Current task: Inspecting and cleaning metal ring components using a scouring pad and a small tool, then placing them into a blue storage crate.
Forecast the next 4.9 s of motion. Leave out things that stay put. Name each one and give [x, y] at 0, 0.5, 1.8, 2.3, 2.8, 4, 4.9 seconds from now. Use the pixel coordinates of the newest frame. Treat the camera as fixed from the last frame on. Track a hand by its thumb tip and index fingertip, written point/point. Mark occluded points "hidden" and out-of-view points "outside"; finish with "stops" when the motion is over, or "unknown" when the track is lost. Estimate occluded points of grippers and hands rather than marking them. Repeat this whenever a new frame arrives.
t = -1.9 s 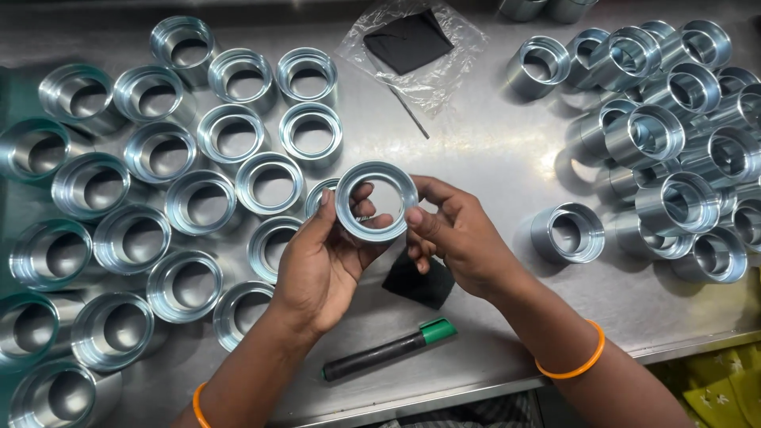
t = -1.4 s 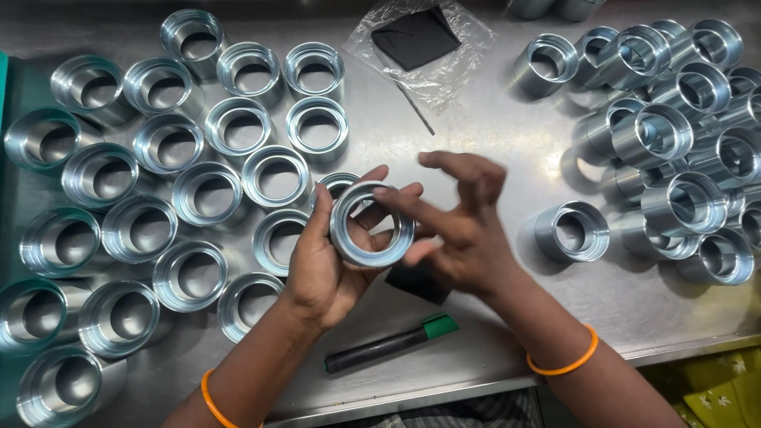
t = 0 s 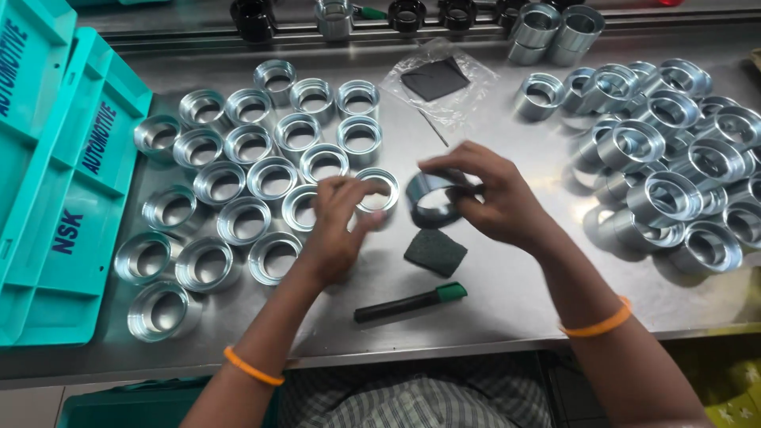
silver metal ring: [306, 208] [306, 208] [306, 208] [306, 208] [306, 208] [306, 208] [366, 195]
silver metal ring: [435, 199] [430, 171] [398, 150] [389, 166] [405, 180] [386, 249] [293, 210]
left hand: [385, 231]/[381, 196] [432, 210]/[431, 190] [357, 158]/[400, 159] [346, 155]/[408, 158] [416, 207]/[367, 130] [387, 269]/[396, 238] [333, 238]/[324, 232]
right hand: [456, 197]/[423, 166] [437, 176]/[418, 151] [409, 193]/[412, 151] [399, 219]/[384, 174] [444, 188]/[456, 208] [469, 240]/[484, 247] [386, 232]/[386, 215]

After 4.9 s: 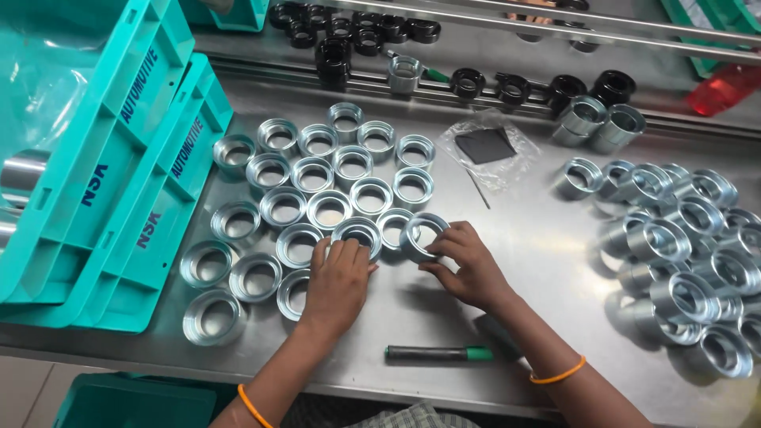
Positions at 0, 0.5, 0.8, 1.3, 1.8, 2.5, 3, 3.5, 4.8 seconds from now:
silver metal ring: [424, 235] [400, 211] [421, 198] [80, 13] [32, 125] hidden hidden hidden hidden
silver metal ring: [356, 237] [347, 220] [177, 133] hidden hidden hidden hidden hidden hidden
silver metal ring: [413, 187] [413, 187] [413, 187] [413, 187] [413, 187] [413, 187] [413, 187] [413, 187] [97, 94]
silver metal ring: [371, 197] [371, 197] [371, 197] [371, 197] [371, 197] [371, 197] [371, 197] [381, 204] [80, 89]
silver metal ring: [396, 228] [396, 223] [411, 212] [75, 51] [61, 134] hidden hidden hidden hidden
silver metal ring: [353, 247] [350, 231] [232, 150] [121, 145] hidden hidden hidden hidden hidden
silver metal ring: [300, 295] [300, 295] [300, 295] [300, 295] [300, 295] [310, 290] [377, 189] [388, 193] [73, 84]
silver metal ring: [256, 277] [256, 277] [256, 277] [256, 277] [256, 277] [256, 277] [260, 274] outside hidden
silver metal ring: [207, 264] [207, 264] [207, 264] [207, 264] [207, 264] [207, 264] [207, 264] [207, 264] [197, 238]
silver metal ring: [214, 317] [214, 317] [214, 317] [214, 317] [261, 286] [242, 267] [240, 273] outside hidden
left hand: [375, 267]/[368, 260] [361, 243]/[355, 238] [227, 166]/[220, 168] [88, 120]/[65, 132] [302, 295]/[275, 284] [267, 289]/[255, 278] [276, 284]/[258, 278] outside [226, 264]/[210, 253]
right hand: [424, 270]/[427, 255] [402, 244]/[395, 224] [417, 227]/[426, 222] [72, 75]/outside outside [326, 316]/[313, 302] [367, 219]/[376, 208] [374, 230]/[382, 212] [88, 111]/[48, 91]

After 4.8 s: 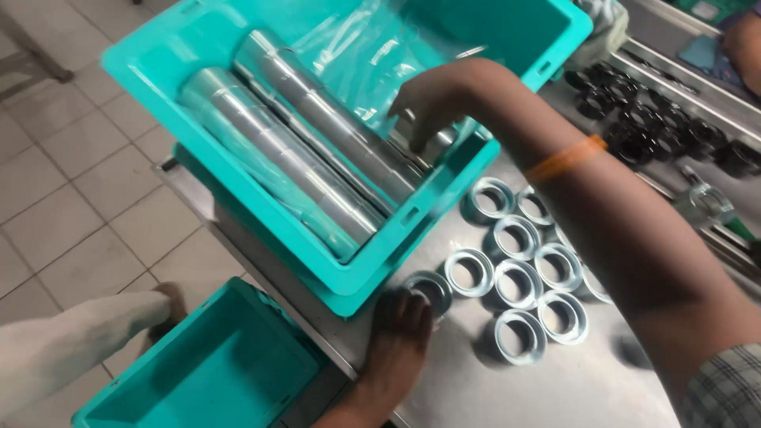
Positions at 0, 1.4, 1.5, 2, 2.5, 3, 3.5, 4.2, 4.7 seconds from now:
silver metal ring: [684, 305] [684, 305] [684, 305] [670, 309] [657, 312] [647, 315] [621, 293] [584, 268] [574, 266]
silver metal ring: [561, 317] [582, 312] [599, 307] [376, 70] [324, 72] hidden hidden hidden hidden
silver metal ring: [517, 283] [517, 283] [517, 283] [517, 283] [517, 283] [517, 283] [529, 304] [286, 69] hidden
silver metal ring: [518, 336] [518, 336] [518, 336] [518, 336] [511, 341] [502, 282] [505, 286] [276, 56] hidden
silver metal ring: [468, 272] [366, 112] [369, 125] hidden hidden hidden hidden hidden hidden
silver metal ring: [426, 294] [352, 100] [354, 115] hidden hidden hidden hidden hidden hidden
left hand: [435, 329]/[425, 310] [384, 87]/[360, 80] [390, 102]/[366, 100] [492, 262]/[473, 208] [516, 375]/[518, 352] [517, 320]/[509, 305] [529, 322]/[509, 307] [308, 52]/[273, 20] [455, 157]/[456, 144]
right hand: [420, 155]/[388, 118] [554, 341]/[566, 306] [589, 326]/[602, 285] [368, 102]/[337, 50] [451, 151]/[442, 98] [598, 336]/[626, 310] [590, 311]/[636, 278] [547, 289]/[575, 248] [547, 298]/[562, 253]

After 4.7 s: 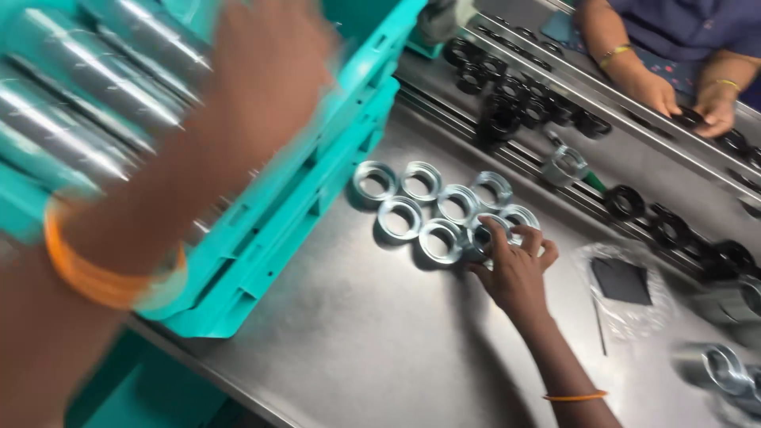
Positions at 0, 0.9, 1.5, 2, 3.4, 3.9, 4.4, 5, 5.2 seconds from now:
silver metal ring: [491, 190] [491, 190] [491, 190] [491, 190] [503, 219] outside [373, 64] hidden hidden
silver metal ring: [518, 222] [518, 222] [520, 212] [521, 205] [516, 203] outside [391, 47] hidden hidden
silver metal ring: [489, 232] [517, 248] hidden hidden hidden hidden hidden hidden hidden
silver metal ring: [480, 240] [498, 254] hidden hidden hidden hidden hidden hidden hidden
silver metal ring: [458, 204] [458, 204] [458, 204] [458, 204] [420, 139] outside hidden hidden hidden
silver metal ring: [375, 183] [375, 183] [375, 183] [375, 183] [410, 151] outside hidden hidden hidden
silver metal ring: [440, 241] [429, 220] [320, 49] hidden hidden hidden hidden hidden hidden
silver metal ring: [398, 219] [430, 208] [296, 11] hidden hidden hidden hidden hidden hidden
left hand: [346, 116]/[346, 101] [438, 245]/[439, 230] [341, 84]/[287, 75] [303, 1]/[278, 8] [425, 177]/[419, 165] outside outside [300, 61]/[276, 15] [386, 293]/[397, 224]
right hand: [466, 266]/[479, 220] [487, 267]/[498, 258] [323, 73]/[291, 25] [503, 203]/[520, 192] [489, 230]/[498, 224] [408, 57]/outside [376, 53]/[367, 39] [449, 265]/[464, 228] [556, 316]/[569, 291]

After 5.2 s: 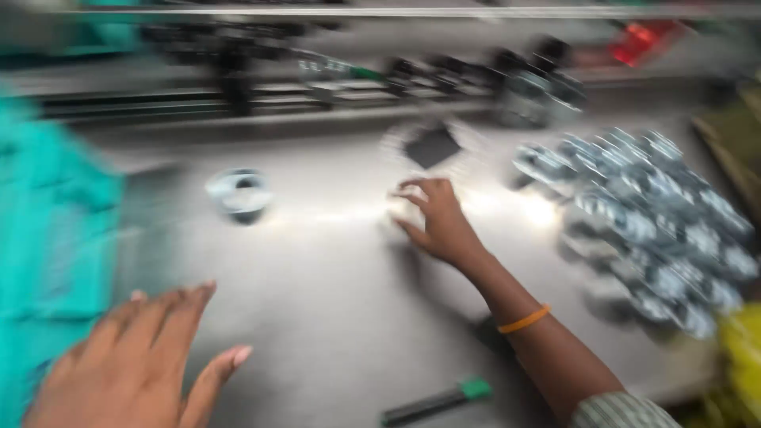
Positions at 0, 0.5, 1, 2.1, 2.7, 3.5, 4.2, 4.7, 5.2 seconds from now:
silver metal ring: [535, 164] [529, 207] [438, 263] [456, 268] [432, 276] [457, 289] [448, 269] [448, 272] [436, 272]
silver metal ring: [240, 191] [231, 209] [207, 225] stops
left hand: [222, 343]/[182, 275] [282, 220]/[249, 192] [437, 284]/[442, 275] [470, 300]/[464, 289] [450, 314]/[441, 294] [470, 332]/[460, 277] [463, 303]/[456, 289] [463, 307]/[455, 294] [451, 297]/[444, 280]
right hand: [400, 225]/[395, 197] [497, 223]/[490, 201] [438, 253]/[421, 233] [444, 275]/[427, 267] [447, 255]/[446, 213] [424, 236]/[407, 267] [437, 266]/[423, 246] stops

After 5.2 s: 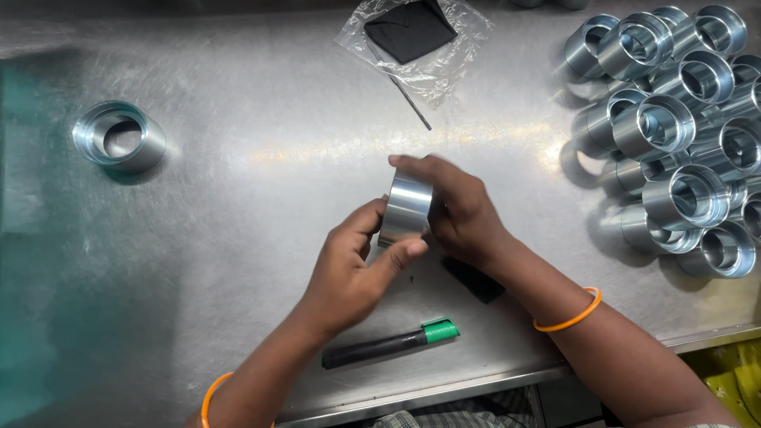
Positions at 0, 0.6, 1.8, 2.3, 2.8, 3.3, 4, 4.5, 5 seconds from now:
silver metal ring: [407, 209] [348, 205] [257, 180] [218, 210] stops
silver metal ring: [653, 126] [653, 126] [657, 111] [404, 219] [417, 217] [406, 217] [385, 242] [389, 256] [374, 268]
left hand: [421, 247]/[416, 219] [282, 180]/[347, 165] [299, 200]/[287, 165] [409, 249]/[417, 235] [430, 270]/[424, 246] [419, 266]/[421, 237] [404, 274]/[402, 235] [405, 287]/[401, 214] [398, 295]/[395, 211]
right hand: [408, 196]/[391, 168] [372, 256]/[362, 217] [616, 119]/[641, 83] [420, 198]/[396, 168] [410, 214]/[387, 183] [404, 214]/[388, 172] [394, 55]/[406, 21] [434, 255]/[399, 204] [417, 300]/[375, 260]

